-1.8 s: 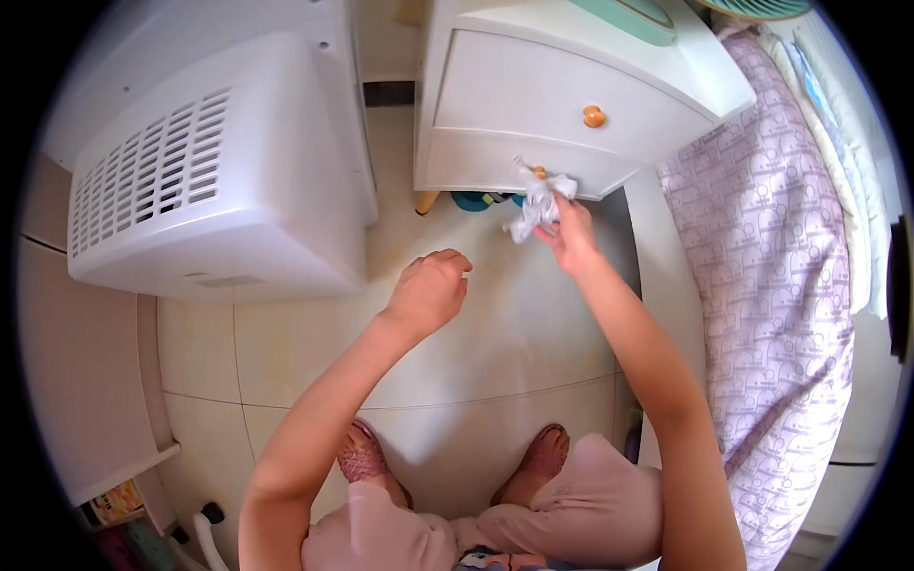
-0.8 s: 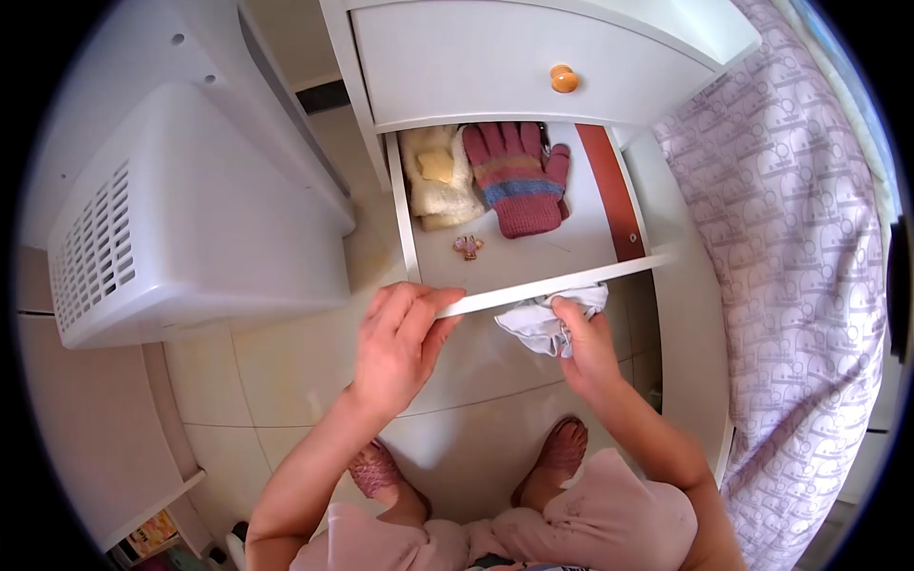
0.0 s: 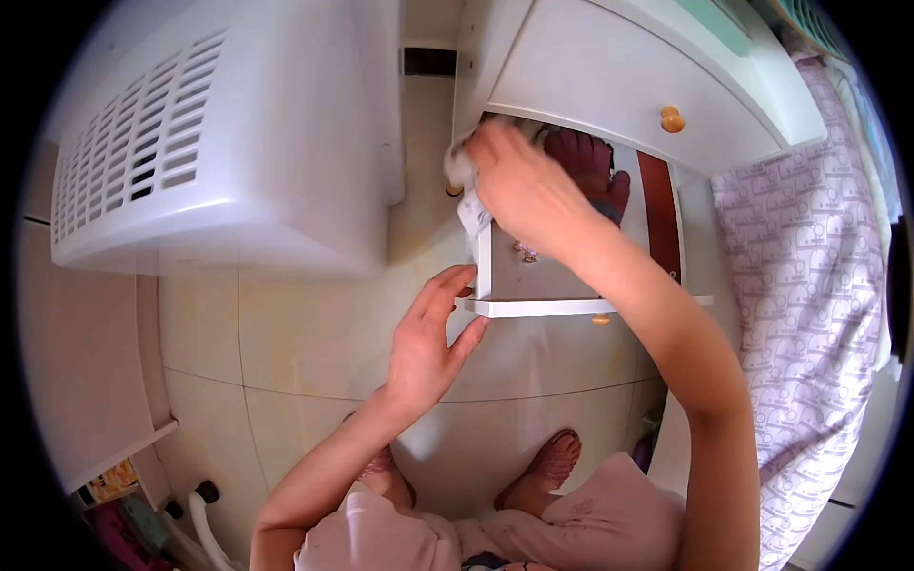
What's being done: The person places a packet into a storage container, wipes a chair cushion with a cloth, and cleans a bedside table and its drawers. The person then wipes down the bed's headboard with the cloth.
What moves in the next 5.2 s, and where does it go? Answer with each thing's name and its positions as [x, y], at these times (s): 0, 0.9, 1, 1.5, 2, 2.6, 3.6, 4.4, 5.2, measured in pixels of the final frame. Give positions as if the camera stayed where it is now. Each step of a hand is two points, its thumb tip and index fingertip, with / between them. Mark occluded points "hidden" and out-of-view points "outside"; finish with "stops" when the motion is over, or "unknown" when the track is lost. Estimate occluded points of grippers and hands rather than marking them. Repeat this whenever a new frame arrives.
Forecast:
white cleaning cloth: [468, 183] [677, 200] [665, 187] [673, 266] [531, 273] [544, 384] [545, 375] [562, 388] [714, 310]
left hand: [482, 322]/[473, 269] [534, 316]/[554, 292] [542, 318]/[564, 299] [543, 317]/[556, 298] [534, 310]/[508, 197] [526, 392]/[519, 356] [495, 380]/[508, 349] [546, 402]/[539, 351] [501, 329]/[513, 305]
right hand: [490, 178]/[480, 152] [698, 212]/[684, 191] [681, 198]/[666, 177] [691, 280]/[680, 263] [522, 289]/[501, 263] [552, 381]/[551, 342] [584, 425]/[584, 391] [551, 408]/[569, 378] [712, 329]/[726, 293]

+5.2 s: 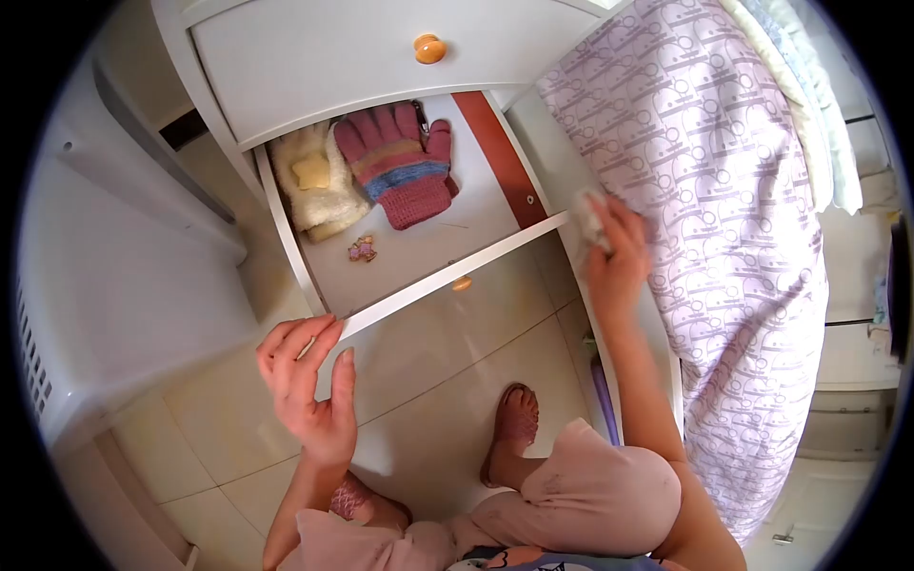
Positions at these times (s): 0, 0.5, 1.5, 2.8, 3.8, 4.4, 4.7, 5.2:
white cleaning cloth: [588, 220] [507, 262] [537, 207] [512, 186] [284, 234] [406, 312] [586, 236] [525, 240]
white drawer with wooden knob, holding knit gloves: [407, 214] [407, 214] [407, 214] [407, 214] [407, 214] [407, 214] [407, 214] [415, 169]
left hand: [344, 352]/[337, 328] [334, 343]/[330, 325] [326, 356]/[314, 346] [348, 406]/[341, 366] [413, 445]/[406, 420] [411, 419]/[417, 390] [390, 392]/[399, 372] [353, 296]/[370, 248]
right hand: [596, 240]/[594, 198] [539, 266]/[514, 235] [551, 194]/[530, 200] [500, 198]/[489, 183] [274, 230]/[258, 208] [421, 321]/[369, 321] [593, 258]/[571, 239] [517, 217]/[510, 197]

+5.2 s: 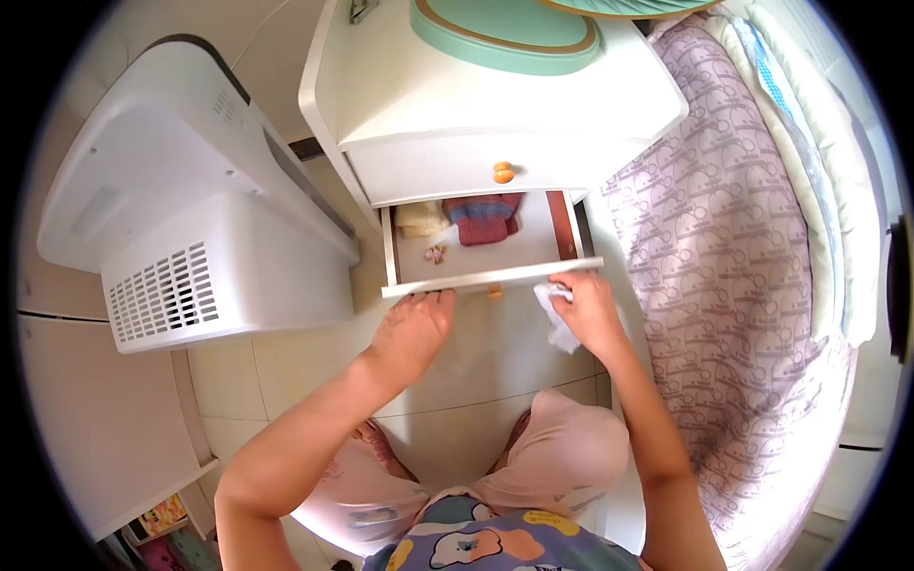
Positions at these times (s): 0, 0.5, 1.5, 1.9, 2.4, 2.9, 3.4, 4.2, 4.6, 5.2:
white cleaning cloth: [557, 314] [541, 240] [519, 227] [495, 209] [543, 359] [629, 300] [391, 381] [534, 395] [632, 201] [660, 296]
white drawer with wooden knob, holding knit gloves: [486, 250] [484, 213] [466, 243] [466, 243] hidden hidden hidden hidden hidden hidden
white drawer with wooden knob, holding small items: [488, 167] [488, 167] [488, 167] [491, 168] [500, 233] [495, 237] [489, 223] [505, 262] stops
left hand: [426, 323]/[444, 297] [423, 240]/[440, 206] [443, 247]/[452, 223] [455, 263]/[463, 252] [404, 335]/[416, 289] [378, 335]/[366, 286] [367, 351]/[338, 267] [441, 411]/[460, 377] [452, 402]/[473, 368] [453, 410]/[479, 365]
right hand: [555, 296]/[555, 279] [541, 218]/[539, 203] [521, 201]/[521, 182] [497, 165]/[499, 171] [534, 312]/[530, 308] [640, 277]/[641, 248] [391, 341]/[352, 305] [545, 392]/[517, 353] [640, 193]/[635, 161] [678, 298]/[651, 280]

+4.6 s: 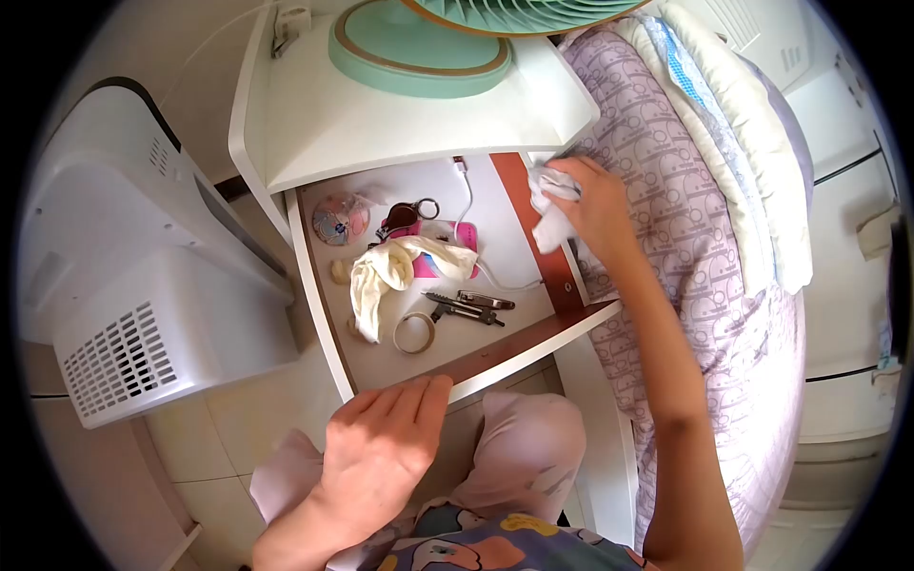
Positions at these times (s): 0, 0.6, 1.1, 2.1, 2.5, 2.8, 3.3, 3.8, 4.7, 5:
white cleaning cloth: [551, 204] [590, 287] [341, 265] [411, 347] [400, 387] [364, 377] [314, 212] [324, 273] [414, 362] [565, 164]
left hand: [416, 421]/[429, 386] [418, 429]/[433, 382] [447, 458]/[460, 424] [393, 420]/[362, 391] [437, 433]/[350, 376] [381, 410]/[315, 367] [288, 246]/[311, 204] [301, 310]/[313, 268] [392, 368]/[433, 350] [529, 188]/[561, 179]
right hand: [557, 196]/[550, 166] [608, 285]/[579, 274] [358, 259]/[320, 232] [409, 350]/[401, 321] [417, 414]/[425, 362] [437, 421]/[408, 374] [460, 410]/[451, 396] [503, 365]/[499, 352] [550, 335]/[555, 326] [599, 301]/[599, 293]

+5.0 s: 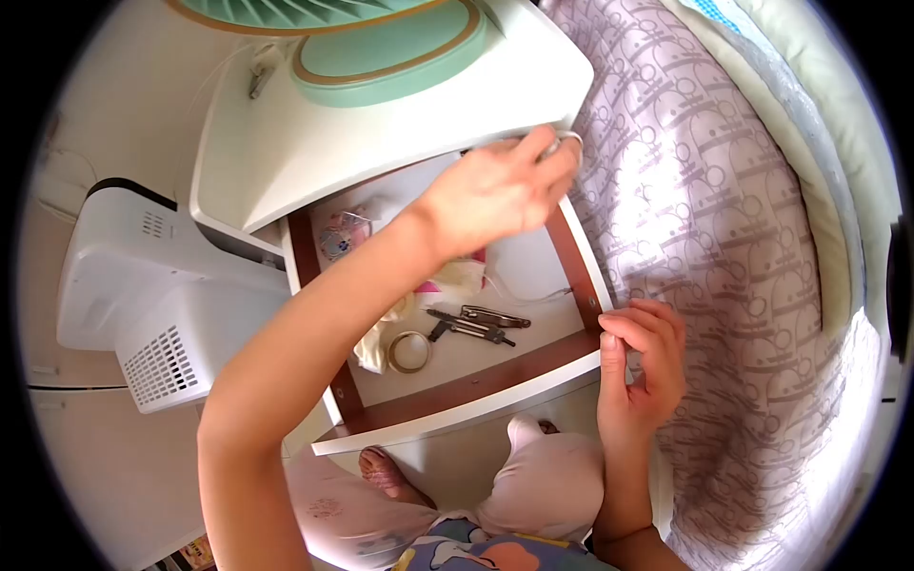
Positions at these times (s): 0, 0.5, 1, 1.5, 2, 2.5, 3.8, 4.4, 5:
white cleaning cloth: [567, 146] [624, 316] [315, 409] [274, 367] [235, 317] [235, 315] [221, 324] [229, 321] [239, 311]
cream fabric gloves: [393, 317] [393, 317] [393, 317] [369, 320] [360, 209] [375, 322] [361, 309] [354, 327] [359, 360]
left hand: [522, 183]/[565, 166] [596, 327]/[635, 311] [278, 413]/[319, 405] [259, 357]/[268, 322] [229, 337]/[218, 299] [232, 340]/[216, 299] [218, 342]/[200, 304] [224, 340]/[207, 303] [228, 328]/[221, 293]
right hand: [608, 333]/[607, 323] [648, 322]/[672, 285] [645, 313]/[655, 285] [387, 309]/[355, 300] [342, 222]/[329, 195] [376, 326]/[350, 310] [383, 275]/[350, 264] [380, 317]/[363, 264] [370, 315]/[375, 294]

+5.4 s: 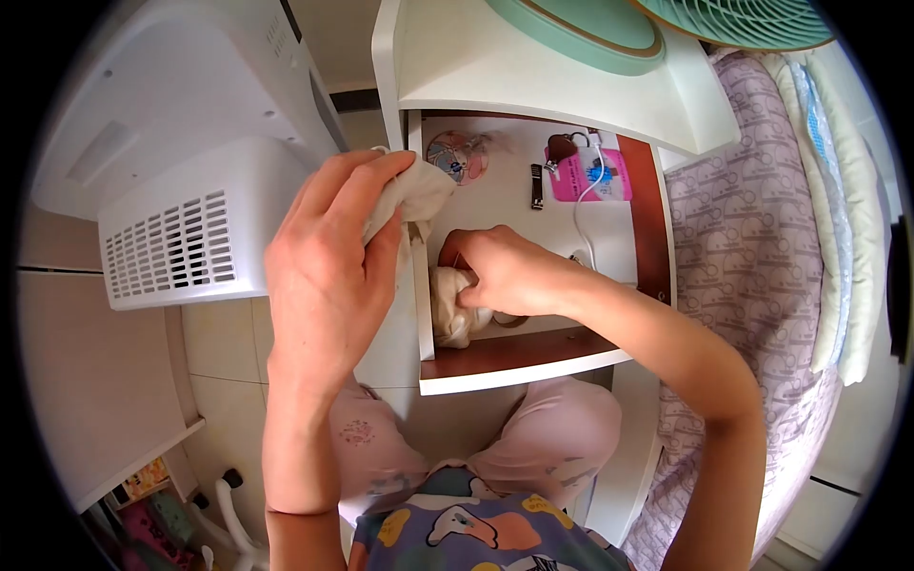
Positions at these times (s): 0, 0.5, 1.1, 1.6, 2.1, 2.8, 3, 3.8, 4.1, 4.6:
white cleaning cloth: [424, 154] [448, 122] [388, 373] [664, 295] [472, 377] [708, 329] [699, 260] [677, 323] [687, 370] [634, 367]
cream fabric gloves: [456, 304] [470, 301] [470, 301] [469, 270] [467, 240] stops
right hand: [459, 297]/[453, 264] [513, 335]/[497, 288] [555, 398]/[554, 352] [687, 308]/[701, 232] [506, 391]/[479, 369] [720, 347]/[716, 320] [712, 252]/[711, 227] [688, 333]/[676, 311] [701, 379]/[695, 352] [644, 360]/[651, 325]

